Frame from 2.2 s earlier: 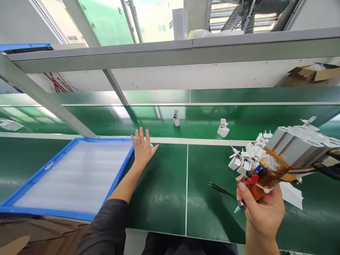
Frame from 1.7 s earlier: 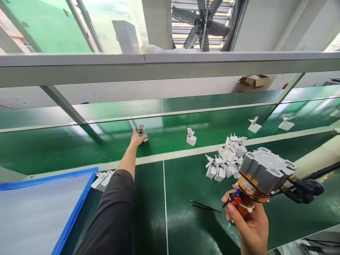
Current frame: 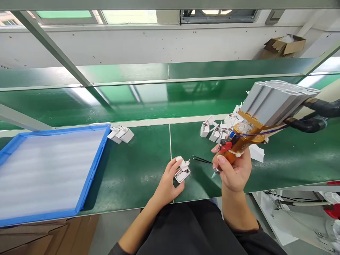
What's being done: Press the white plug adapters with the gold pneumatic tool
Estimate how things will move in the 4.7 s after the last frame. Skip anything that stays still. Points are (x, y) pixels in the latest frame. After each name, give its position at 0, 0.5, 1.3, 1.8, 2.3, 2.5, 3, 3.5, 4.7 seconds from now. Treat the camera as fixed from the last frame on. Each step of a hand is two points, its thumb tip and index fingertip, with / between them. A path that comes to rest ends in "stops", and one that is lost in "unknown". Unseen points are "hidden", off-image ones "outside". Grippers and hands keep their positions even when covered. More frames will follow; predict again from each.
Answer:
gold pneumatic tool: (251, 129) (238, 120) (233, 121) (236, 117) (242, 115) (246, 113) (256, 114) (257, 117) (262, 122)
white plug adapter: (182, 172) (187, 175) (190, 173) (193, 174) (196, 174) (190, 173) (180, 169) (178, 166) (173, 159)
left hand: (183, 180)/(184, 161) (190, 181)/(188, 169) (191, 179)/(193, 168) unknown
right hand: (217, 156)/(226, 146) (187, 154)/(206, 145) (189, 154)/(205, 143) (185, 153)/(204, 144) (193, 157)/(207, 140) (204, 154)/(213, 140) (206, 148)/(223, 138) (210, 148)/(226, 139) (215, 147)/(230, 140)

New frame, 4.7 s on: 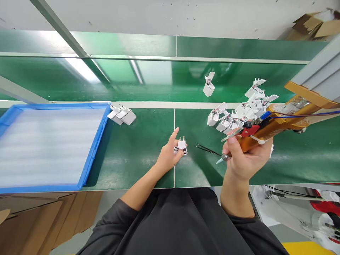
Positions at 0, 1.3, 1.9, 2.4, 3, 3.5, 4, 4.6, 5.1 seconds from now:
gold pneumatic tool: (300, 112) (275, 122) (278, 125) (273, 131) (283, 133) (294, 125) (287, 122) (271, 107) (259, 110)
white plug adapter: (181, 147) (132, 117) hidden hidden hidden hidden hidden hidden hidden
bunch of white plug adapters: (122, 115) (122, 115) (121, 118) (109, 74) (96, 78) stops
white plug adapter: (209, 86) (209, 86) (209, 86) (209, 86) (209, 86) (182, 129) (191, 154) (191, 166) (192, 165)
left hand: (181, 149)/(179, 128) (140, 119)/(125, 105) (127, 113)/(118, 104) (124, 77)/(101, 71) (166, 93)/(148, 71) (181, 146)/(180, 114) (186, 165)/(197, 155) (191, 169)/(190, 159) (194, 169)/(193, 161)
right hand: (228, 137)/(248, 130) (226, 141)/(245, 138) (229, 142)/(244, 141) (237, 144)/(248, 139) (238, 145)/(251, 137) (242, 144)/(249, 139) (236, 146)/(244, 140) (196, 148)/(223, 138) (199, 145)/(220, 132)

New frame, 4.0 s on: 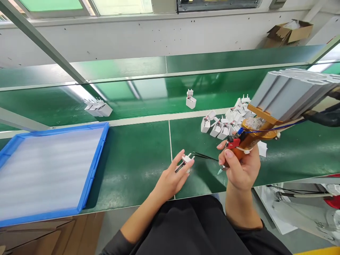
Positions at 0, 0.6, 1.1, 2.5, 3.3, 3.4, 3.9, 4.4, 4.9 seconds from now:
gold pneumatic tool: (261, 124) (240, 115) (235, 117) (245, 106) (260, 108) (257, 110) (254, 113) (252, 116) (252, 126)
white plug adapter: (185, 163) (187, 175) (188, 174) (195, 171) (178, 165) (180, 164) (181, 164) (177, 164) (118, 139)
left hand: (185, 174)/(194, 164) (190, 178)/(189, 168) (192, 178)/(191, 169) (201, 175)/(196, 167) (186, 170)/(184, 161) (185, 165)/(185, 160) (181, 168)/(185, 154) (178, 164)/(175, 154) (121, 127)/(105, 117)
right hand: (224, 151)/(230, 144) (186, 157)/(208, 145) (190, 154)/(206, 139) (198, 157)/(207, 139) (205, 146)/(222, 134) (206, 145)/(223, 134) (209, 146)/(224, 138) (211, 146)/(226, 139) (214, 149)/(227, 145)

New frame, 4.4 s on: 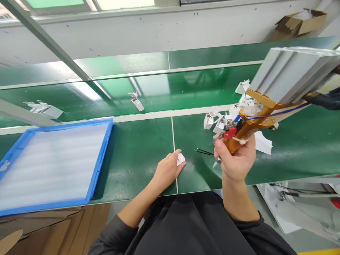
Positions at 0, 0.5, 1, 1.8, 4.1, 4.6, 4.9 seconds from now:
gold pneumatic tool: (259, 112) (259, 122) (262, 126) (255, 116) (252, 98) (266, 100) (267, 100)
white plug adapter: (181, 159) (125, 134) stops
white plug adapter: (137, 103) (137, 103) (122, 99) (188, 161) (197, 162) (183, 160) (181, 159)
left hand: (182, 160)/(179, 150) (127, 123)/(111, 113) (131, 105)/(110, 87) (188, 167)/(188, 152) (202, 169)/(198, 158) (184, 169)/(183, 160) (184, 165)/(183, 154)
right hand: (216, 142)/(231, 136) (218, 145)/(232, 141) (222, 144)/(232, 141) (217, 146)/(228, 139) (201, 149)/(211, 134) (205, 139)/(222, 130) (207, 139)/(225, 130)

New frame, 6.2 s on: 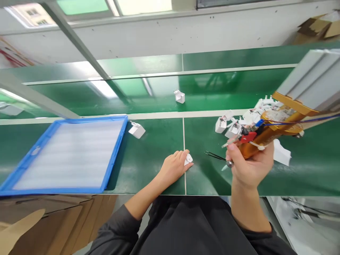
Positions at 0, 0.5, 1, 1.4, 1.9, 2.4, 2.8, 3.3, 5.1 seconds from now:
gold pneumatic tool: (286, 117) (280, 121) (271, 122) (273, 129) (288, 128) (289, 121) (288, 112) (276, 109) (286, 106)
white plug adapter: (188, 159) (164, 145) (130, 128) (135, 131) stops
white plug adapter: (180, 97) (180, 97) (180, 97) (157, 92) (193, 148) (192, 165) (202, 163) (202, 168) hidden
left hand: (191, 163)/(187, 154) (169, 147)/(164, 140) (139, 130)/(128, 118) (166, 98)/(146, 87) (194, 159)/(196, 144) (187, 166)/(186, 152) (202, 171)/(198, 160) (201, 172)/(203, 163) unknown
right hand: (227, 144)/(246, 138) (227, 143)/(246, 142) (228, 144)/(242, 142) (233, 146)/(242, 143) (239, 147)/(254, 135) (235, 149)/(250, 140) (225, 151)/(243, 134) (207, 148)/(230, 139) (219, 154)/(230, 139)

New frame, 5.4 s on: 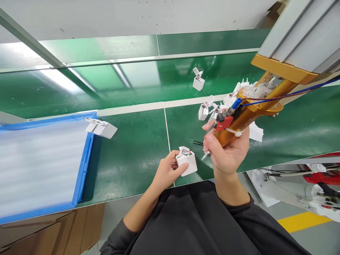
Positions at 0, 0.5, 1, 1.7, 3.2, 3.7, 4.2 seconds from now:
gold pneumatic tool: (274, 84) (274, 85) (267, 92) (255, 98) (255, 105) (255, 109) hidden
white plug adapter: (96, 127) (96, 127) (96, 127) (96, 127) (105, 150) (92, 97) (84, 96)
white plug adapter: (108, 130) (108, 130) (108, 130) (108, 130) (120, 145) (101, 98) (91, 96)
white plug adapter: (186, 162) (178, 155) (180, 152) (185, 157) (135, 141) (111, 100) (97, 96)
left hand: (188, 164)/(186, 157) (181, 162)/(178, 149) (180, 155)/(184, 146) (187, 158)/(185, 150) (84, 139)/(118, 127) (106, 96)/(83, 89) (130, 90)/(104, 76)
right hand: (206, 136)/(221, 120) (205, 134)/(224, 118) (208, 133)/(224, 120) (209, 132)/(224, 129) (218, 129)/(230, 126) (224, 126)/(230, 128) unknown

